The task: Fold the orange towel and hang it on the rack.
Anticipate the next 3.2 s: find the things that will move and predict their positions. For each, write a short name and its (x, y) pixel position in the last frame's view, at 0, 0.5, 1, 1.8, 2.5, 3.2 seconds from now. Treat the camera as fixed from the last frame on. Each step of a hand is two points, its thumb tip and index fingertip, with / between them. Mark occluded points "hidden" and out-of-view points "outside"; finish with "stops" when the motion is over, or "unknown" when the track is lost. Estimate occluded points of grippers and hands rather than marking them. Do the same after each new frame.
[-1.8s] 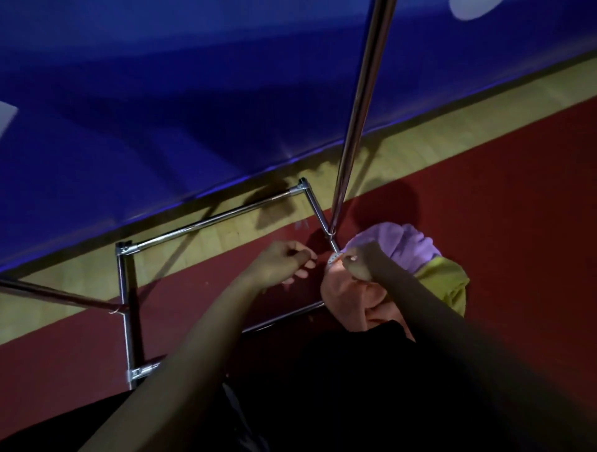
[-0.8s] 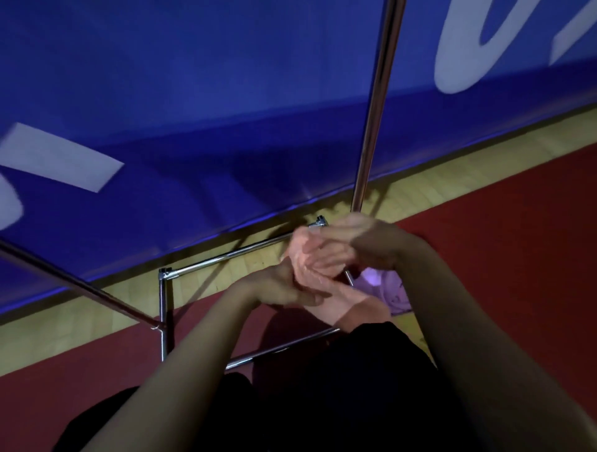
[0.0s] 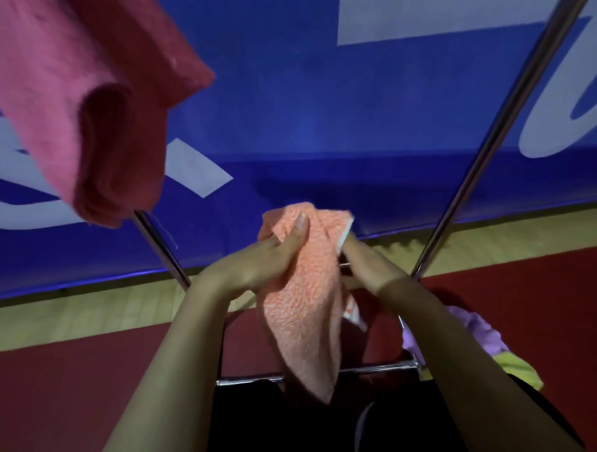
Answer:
orange towel: (306, 289) (318, 273) (344, 282) (360, 257) (353, 263) (320, 253)
left hand: (308, 211)/(310, 244) (278, 184)/(268, 192) (288, 209)/(324, 261) (307, 214)/(318, 246) (333, 222)/(334, 235) (261, 197)/(259, 203)
right hand: (334, 215)/(315, 244) (327, 306)/(315, 288) (384, 223)/(340, 212) (378, 206)/(356, 203) (404, 197)/(365, 188) (394, 204)/(398, 211)

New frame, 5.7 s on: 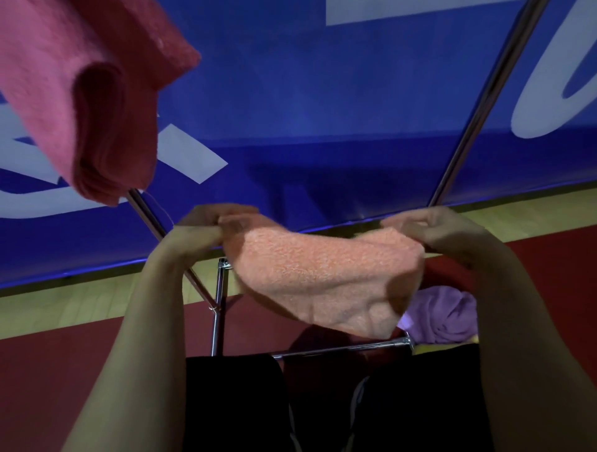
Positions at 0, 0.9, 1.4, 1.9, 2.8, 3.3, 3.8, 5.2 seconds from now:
orange towel: (325, 275) (301, 253) (308, 252) (351, 269) (286, 241) (289, 271) (310, 255) (292, 251)
left hand: (245, 227)/(257, 215) (207, 191)/(211, 201) (215, 228)/(220, 234) (328, 248)/(324, 225) (247, 144)/(254, 170) (317, 197)/(320, 221) (318, 190)/(325, 206) (299, 191)/(309, 201)
right hand: (392, 227)/(380, 227) (383, 210)/(381, 210) (360, 196)/(359, 202) (322, 207)/(324, 213) (334, 258)/(335, 260) (314, 221)/(303, 219) (314, 194)/(332, 178) (309, 204)/(317, 186)

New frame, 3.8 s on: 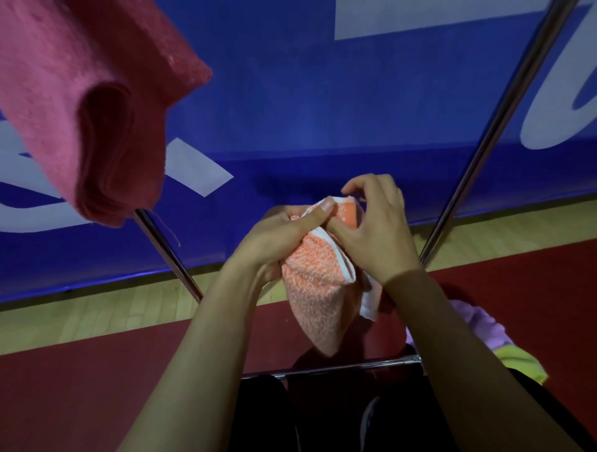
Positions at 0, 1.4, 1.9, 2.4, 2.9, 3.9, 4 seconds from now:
orange towel: (322, 275) (303, 271) (302, 284) (306, 285) (302, 291) (349, 264) (355, 267)
left hand: (331, 207)/(337, 222) (310, 207)/(320, 218) (318, 217)/(323, 223) (326, 217)/(328, 225) (340, 220)/(330, 251) (260, 288)/(260, 288) (250, 278)/(259, 278)
right hand: (326, 211)/(345, 194) (321, 221)/(328, 202) (323, 224)/(327, 210) (335, 222)/(334, 214) (337, 229)/(334, 231) (415, 179)/(410, 190) (423, 183)/(418, 191)

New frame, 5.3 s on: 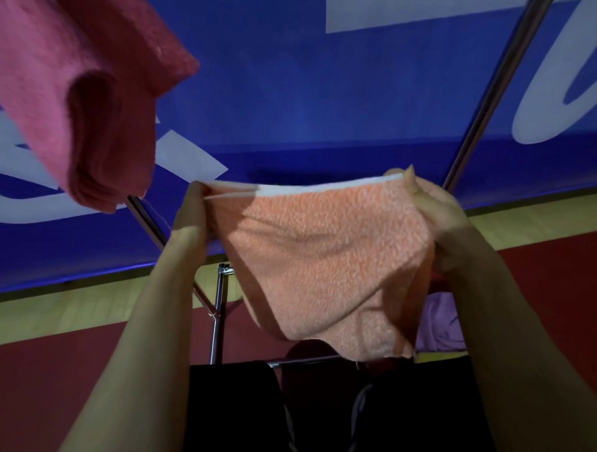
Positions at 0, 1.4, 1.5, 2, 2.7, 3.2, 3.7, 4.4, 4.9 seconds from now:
orange towel: (322, 261) (352, 299) (335, 288) (277, 261) (290, 261) (320, 256) (342, 279) (348, 289) (338, 274)
left hand: (208, 182)/(230, 195) (351, 238)/(335, 253) (348, 222)/(334, 244) (259, 153)/(254, 189) (204, 164)/(220, 190) (301, 188)/(290, 179) (340, 229)/(342, 224) (348, 222)/(341, 218) (331, 217)/(327, 207)
right hand: (402, 170)/(380, 182) (329, 212)/(341, 235) (338, 197)/(331, 229) (326, 263)/(335, 258) (358, 239)/(369, 245) (340, 223)/(343, 224) (343, 226)/(343, 217) (348, 219)/(345, 203) (350, 233)/(343, 224)

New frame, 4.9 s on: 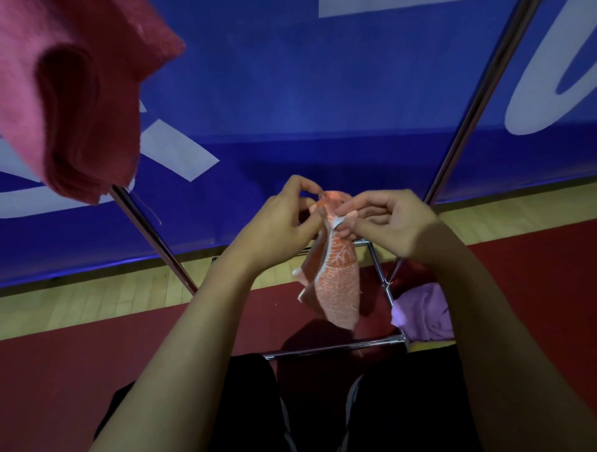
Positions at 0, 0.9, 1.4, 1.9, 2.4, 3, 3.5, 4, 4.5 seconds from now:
orange towel: (333, 266) (345, 287) (328, 281) (326, 283) (316, 285) (321, 292) (326, 281) (308, 235) (322, 227)
left hand: (325, 208)/(321, 198) (327, 209)/(325, 200) (317, 218)/(324, 202) (317, 219)/(324, 206) (313, 239)/(322, 220) (329, 250)/(332, 212) (338, 228)/(346, 239) (285, 172)/(294, 189) (286, 180)/(300, 187)
right hand: (345, 224)/(338, 215) (335, 214)/(335, 206) (328, 225)/(324, 216) (322, 236)/(338, 229) (323, 238)/(325, 236) (323, 232)/(333, 232) (344, 189)/(345, 167) (363, 195)/(352, 183) (399, 152)/(395, 152)

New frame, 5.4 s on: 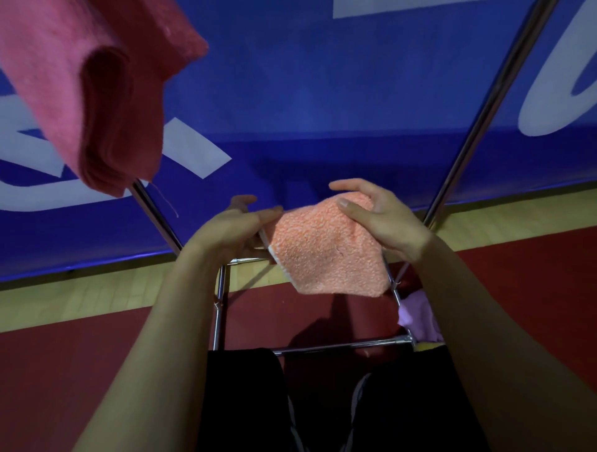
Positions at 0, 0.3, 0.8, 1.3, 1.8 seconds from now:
orange towel: (328, 248) (318, 240) (318, 236) (337, 226) (326, 213)
left hand: (282, 213)/(260, 199) (288, 212)/(290, 209) (287, 217)/(280, 223) (294, 175)/(304, 182) (283, 168)/(286, 174)
right hand: (339, 202)/(331, 189) (342, 213)/(337, 195) (347, 200)/(348, 199) (373, 160)/(367, 172) (365, 203)/(352, 192)

